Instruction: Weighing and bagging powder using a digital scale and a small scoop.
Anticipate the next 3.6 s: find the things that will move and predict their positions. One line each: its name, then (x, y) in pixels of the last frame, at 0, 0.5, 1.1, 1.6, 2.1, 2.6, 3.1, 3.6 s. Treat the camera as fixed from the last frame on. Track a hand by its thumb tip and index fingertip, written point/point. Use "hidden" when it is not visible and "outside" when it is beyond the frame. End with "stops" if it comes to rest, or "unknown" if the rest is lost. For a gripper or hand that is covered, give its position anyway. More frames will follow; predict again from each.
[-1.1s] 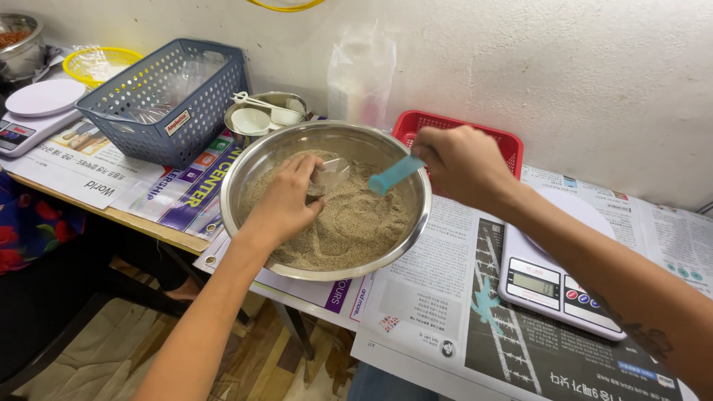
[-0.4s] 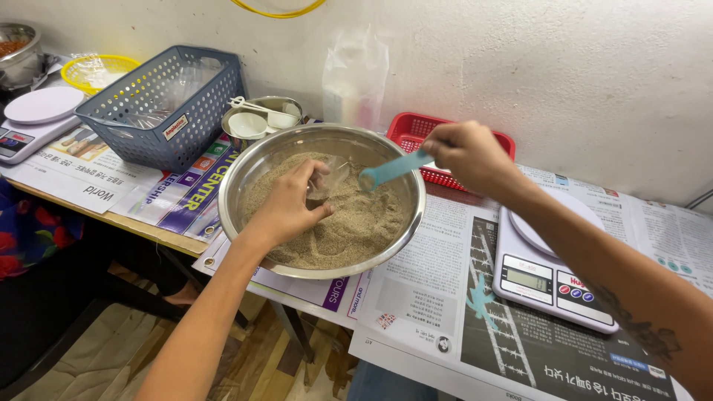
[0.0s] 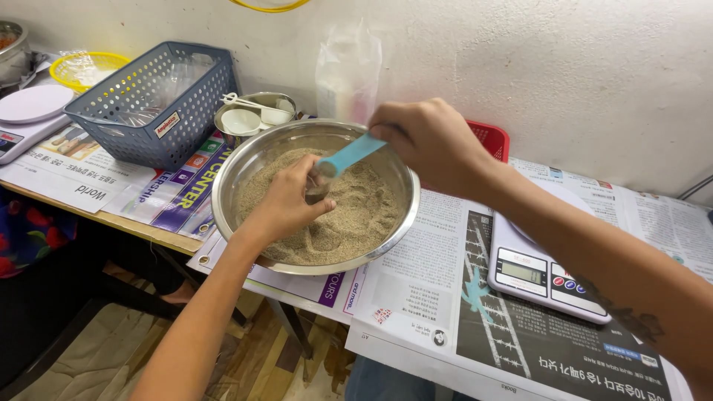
blue plastic scoop: (351, 155) (385, 184) (386, 214) stops
small clear plastic bag: (319, 186) (324, 146) (399, 167) (551, 200) (567, 222) (562, 217) stops
left hand: (338, 205)/(327, 172) (350, 174)/(336, 152) (410, 190)/(398, 164) (550, 202)/(544, 200) (565, 219)/(561, 214) (554, 204)/(551, 198) (542, 192)/(539, 187) (539, 186)/(535, 186)
right hand: (374, 131)/(373, 133) (411, 176)/(410, 182) (408, 179)/(412, 171) (543, 204)/(548, 198) (580, 228)/(581, 216) (570, 223)/(582, 212) (577, 222)/(585, 219) (609, 215)/(610, 221)

